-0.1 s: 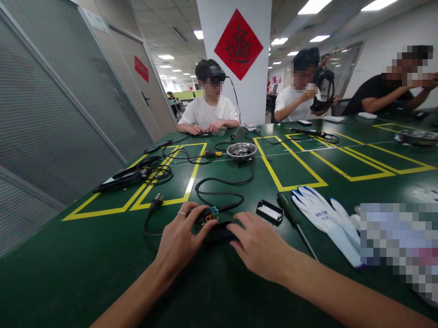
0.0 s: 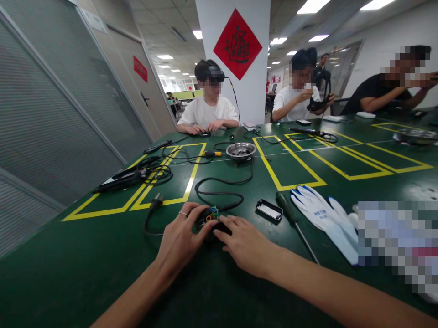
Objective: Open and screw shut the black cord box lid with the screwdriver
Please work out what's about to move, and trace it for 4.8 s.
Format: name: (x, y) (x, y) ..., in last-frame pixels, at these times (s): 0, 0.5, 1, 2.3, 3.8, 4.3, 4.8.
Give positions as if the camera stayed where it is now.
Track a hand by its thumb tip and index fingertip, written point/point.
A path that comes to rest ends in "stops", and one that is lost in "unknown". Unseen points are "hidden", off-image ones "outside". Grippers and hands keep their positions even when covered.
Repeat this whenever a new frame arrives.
black cord box lid: (269, 211) (269, 211) (269, 211) (262, 210) (229, 241) (232, 243) (233, 243)
black cord box base: (216, 232) (234, 253) (237, 257) (231, 254) (232, 252) stops
black power cord with circuit board: (209, 217) (222, 230) (237, 249) (231, 245) (229, 246) (232, 247) (233, 246)
green-handled screwdriver: (295, 223) (295, 223) (295, 223) (295, 223) (308, 205) (315, 193) (320, 193)
left hand: (213, 219)/(208, 209) (229, 238)/(224, 222) (238, 265)/(240, 240) (236, 247)/(237, 221) (240, 259)/(239, 224) (235, 256)/(240, 237) (236, 255)/(240, 238)
right hand: (227, 245)/(218, 233) (255, 252)/(246, 236) (260, 247)/(245, 238) (266, 223)/(267, 203) (299, 188)/(299, 188) (308, 189)/(313, 187) (316, 187)/(317, 188)

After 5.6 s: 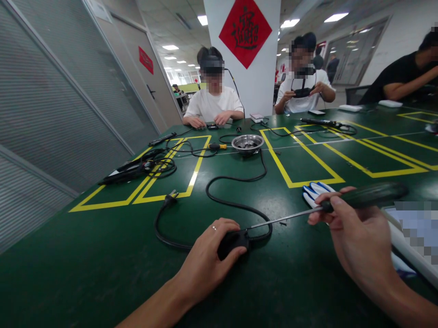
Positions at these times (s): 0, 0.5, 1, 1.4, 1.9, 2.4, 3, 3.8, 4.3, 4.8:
black cord box lid: (234, 240) (236, 243) (236, 244) (234, 242) (246, 237) (245, 236) (246, 234) stops
black cord box base: (236, 250) (237, 250) (239, 251) (240, 252) (248, 248) (247, 247) (248, 246) (249, 248) (249, 248) (253, 247)
black power cord with circuit board: (235, 244) (236, 247) (236, 248) (235, 246) (247, 242) (245, 240) (246, 239) stops
green-handled screwdriver: (328, 206) (325, 208) (371, 201) (359, 201) (331, 204) (313, 214) (309, 215) (329, 201) (330, 201) (345, 202)
small black screw: (283, 223) (283, 223) (283, 223) (280, 224) (233, 234) (234, 241) (236, 240) hidden hidden hidden
left hand: (242, 247)/(242, 232) (242, 251)/(249, 233) (243, 254)/(251, 236) (235, 257)/(239, 231) (234, 250)/(239, 226) (224, 233)/(236, 236) (231, 243)/(236, 244) (232, 246)/(239, 250) (233, 252)/(240, 230) (240, 255)/(261, 240)
right hand: (333, 197)/(337, 192) (325, 200)/(330, 194) (372, 184)/(387, 178) (355, 186)/(375, 175) (336, 194)/(340, 190) (321, 210)/(320, 199) (316, 211)/(317, 202) (337, 195)/(337, 187) (338, 194)/(339, 187) (354, 194)/(379, 163)

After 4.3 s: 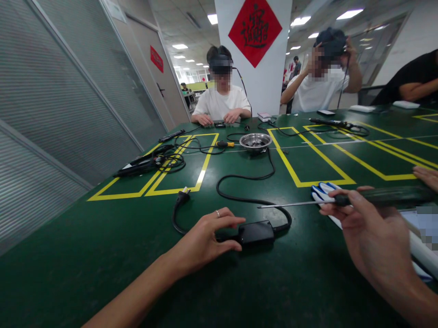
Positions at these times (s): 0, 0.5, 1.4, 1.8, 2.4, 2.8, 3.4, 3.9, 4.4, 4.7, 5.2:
green-handled screwdriver: (342, 200) (360, 200) (305, 174) (313, 179) (321, 179) (342, 219) (319, 236) (318, 235) (297, 223) (256, 198) hidden
left hand: (242, 245)/(249, 225) (248, 249)/(270, 235) (258, 248)/(270, 232) (259, 248)/(271, 233) (258, 248)/(271, 233) (259, 250)/(270, 230) (255, 252)/(252, 231) (252, 254)/(252, 229) (246, 255)/(250, 230) stops
right hand: (351, 192)/(353, 186) (369, 192)/(397, 162) (283, 179)/(322, 92) (297, 177)/(302, 106) (295, 174)/(312, 110) (311, 173)/(315, 144) (381, 206)/(429, 182) (298, 207)/(307, 199) unknown

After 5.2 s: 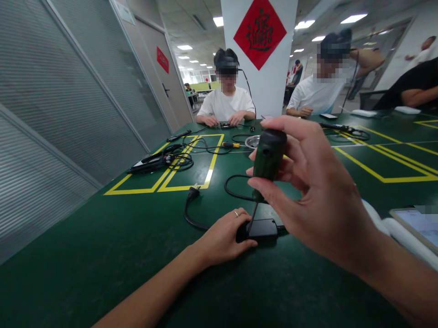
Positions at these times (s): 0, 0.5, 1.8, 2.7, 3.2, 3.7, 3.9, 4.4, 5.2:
black cord box lid: (261, 228) hidden (254, 225) (255, 224) (255, 224) (256, 225) (257, 226) (242, 213) (239, 213)
black cord box base: (264, 238) hidden (259, 235) (259, 233) (260, 234) (261, 234) (261, 235) (246, 221) (241, 222)
black power cord with circuit board: (261, 232) hidden (255, 230) (255, 229) (256, 228) (256, 230) (256, 230) (243, 216) (240, 218)
green-handled screwdriver: (260, 187) (255, 188) (299, 174) (296, 175) (291, 171) (286, 177) (283, 182) (314, 193) (313, 221)
right hand: (259, 188)/(264, 128) (258, 189)/(252, 131) (305, 166)/(336, 112) (296, 169)/(329, 117) (292, 167)/(304, 116) (290, 179)/(309, 112) (279, 182)/(303, 118) (302, 186)/(307, 161) (244, 228)/(243, 199)

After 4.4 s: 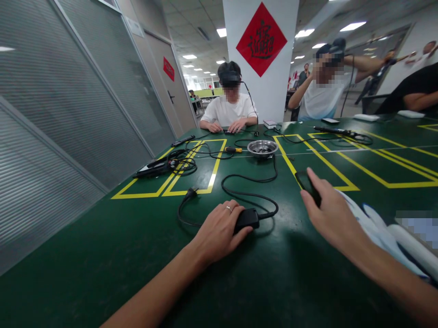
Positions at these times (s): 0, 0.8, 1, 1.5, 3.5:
black cord box base: (249, 226) (245, 227) (245, 225) (240, 227) (248, 236)
black power cord with circuit board: (246, 221) (243, 223) (243, 221) (238, 223) (247, 230)
green-handled screwdriver: (316, 199) (316, 227) (316, 227) (316, 227) (269, 181)
left hand: (251, 230)/(248, 214) (245, 228)/(242, 216) (241, 227)/(243, 214) (237, 228)/(241, 214) (243, 244)/(242, 222)
right hand: (305, 191)/(309, 166) (248, 233)/(246, 204) (248, 233)/(248, 205) (248, 232)/(246, 204) (276, 171)/(284, 119)

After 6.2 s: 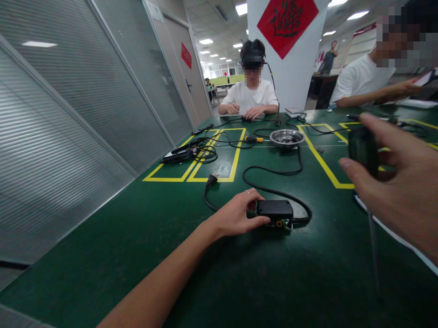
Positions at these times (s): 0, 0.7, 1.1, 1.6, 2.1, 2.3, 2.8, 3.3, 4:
black cord box lid: (274, 208) (291, 203) (301, 209) (331, 206) (314, 201) (313, 203) (320, 207) stops
black cord box base: (275, 228) (287, 221) (283, 233) (254, 211) (250, 209) (252, 206) (250, 205) (283, 234) (283, 240)
black power cord with circuit board: (277, 222) (284, 216) (280, 223) (254, 204) (248, 203) (248, 195) (243, 184) (255, 196) (283, 232)
green-handled screwdriver: (368, 191) (377, 213) stops
left hand: (270, 222)/(266, 207) (289, 215)/(279, 210) (301, 233)/(289, 215) (259, 211)/(258, 197) (256, 209)/(252, 194) (258, 197)/(250, 191) (249, 185)/(242, 181) (262, 198)/(252, 190) (282, 246)/(285, 226)
right hand: (341, 169)/(361, 125) (307, 211)/(298, 191) (312, 206)/(301, 196) (340, 199)/(320, 196) (311, 206)/(306, 192) (309, 211)/(304, 195) (255, 219)/(247, 200) (303, 247)/(291, 236) (314, 239)/(297, 229)

